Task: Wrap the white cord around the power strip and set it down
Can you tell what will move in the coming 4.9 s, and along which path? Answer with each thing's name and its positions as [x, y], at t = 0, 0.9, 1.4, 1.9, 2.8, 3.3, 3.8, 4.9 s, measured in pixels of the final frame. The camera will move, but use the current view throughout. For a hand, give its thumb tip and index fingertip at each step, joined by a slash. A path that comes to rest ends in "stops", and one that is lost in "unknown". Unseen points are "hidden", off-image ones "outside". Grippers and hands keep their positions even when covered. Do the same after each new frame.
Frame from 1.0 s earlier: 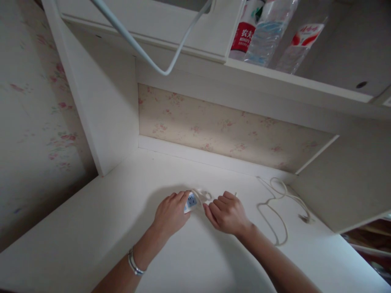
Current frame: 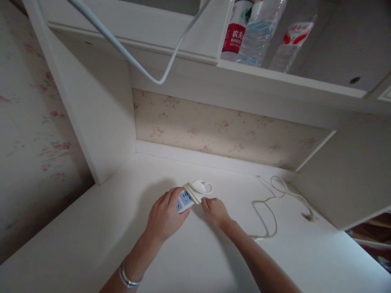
white and blue power strip with cord: [190, 195] [202, 215] [211, 231] [199, 205] [204, 222] [214, 232] [202, 207] [193, 201]
left hand: [186, 205]/[185, 191] [194, 224]/[199, 210] [202, 243]/[207, 221] [196, 215]/[195, 200] [197, 232]/[202, 222] [203, 246]/[206, 236] [199, 222]/[199, 210] [193, 209]/[187, 206]

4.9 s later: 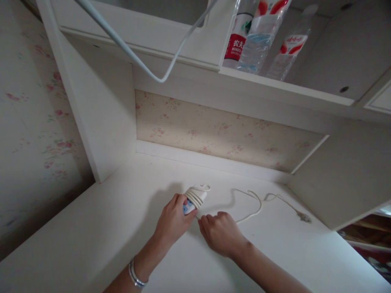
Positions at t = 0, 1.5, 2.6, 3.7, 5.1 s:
white and blue power strip with cord: [193, 200] [205, 215] [213, 232] [203, 204] [219, 238]
left hand: [193, 208]/[188, 205] [200, 230]/[190, 229] [200, 248]/[203, 238] [194, 217]/[192, 213] [206, 255]/[202, 250]

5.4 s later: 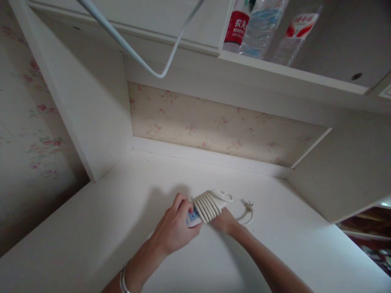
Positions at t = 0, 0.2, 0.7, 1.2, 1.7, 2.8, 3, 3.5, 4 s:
white and blue power strip with cord: [204, 209] [199, 205] [200, 206] [201, 206] [202, 211] [205, 206] [201, 200] [198, 201] [207, 210]
left hand: [196, 223]/[194, 212] [193, 218]/[192, 199] [198, 221]/[198, 201] [192, 215]/[195, 199] [192, 221]/[199, 203] [196, 219]/[196, 201] [194, 212]/[194, 193] [192, 211]/[192, 194] [197, 226]/[205, 211]
right hand: [204, 207]/[205, 214] [206, 215]/[211, 224] [207, 221]/[211, 228] [204, 225]/[208, 228] [207, 220]/[212, 224] [208, 202]/[212, 210] [206, 215]/[204, 214] [198, 236]/[194, 225] [214, 210]/[209, 217]

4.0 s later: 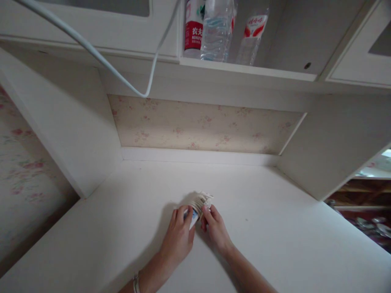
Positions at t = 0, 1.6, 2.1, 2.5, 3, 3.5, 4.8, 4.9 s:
white and blue power strip with cord: [198, 208] [204, 213] [204, 213] [199, 212] [197, 209] [201, 210] [211, 209] [213, 209]
left hand: [191, 225]/[196, 209] [205, 242]/[209, 223] [207, 239]/[211, 225] [201, 220]/[190, 209] [201, 219]/[189, 200] [204, 222]/[197, 203] unknown

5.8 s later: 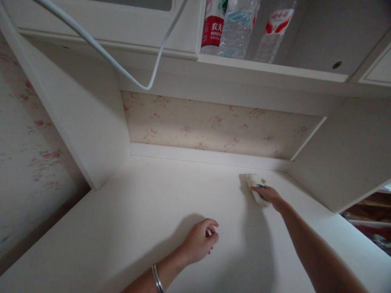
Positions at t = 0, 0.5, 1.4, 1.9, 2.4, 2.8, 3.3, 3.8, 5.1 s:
left hand: [216, 236]/[219, 229] [217, 234]/[219, 230] [195, 209]/[196, 211] stops

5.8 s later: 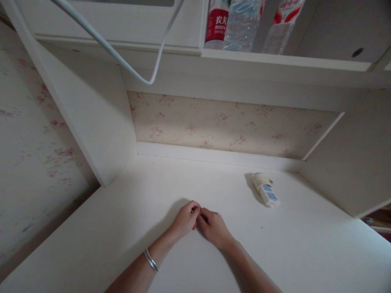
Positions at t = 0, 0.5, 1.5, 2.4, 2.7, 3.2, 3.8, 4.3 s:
right hand: [200, 216]/[198, 221] [200, 216]/[197, 221] [200, 216]/[197, 221] [199, 216]/[197, 221] [199, 216]/[198, 221] [200, 216]/[197, 221] [209, 206]/[206, 209] [259, 191]/[273, 193]

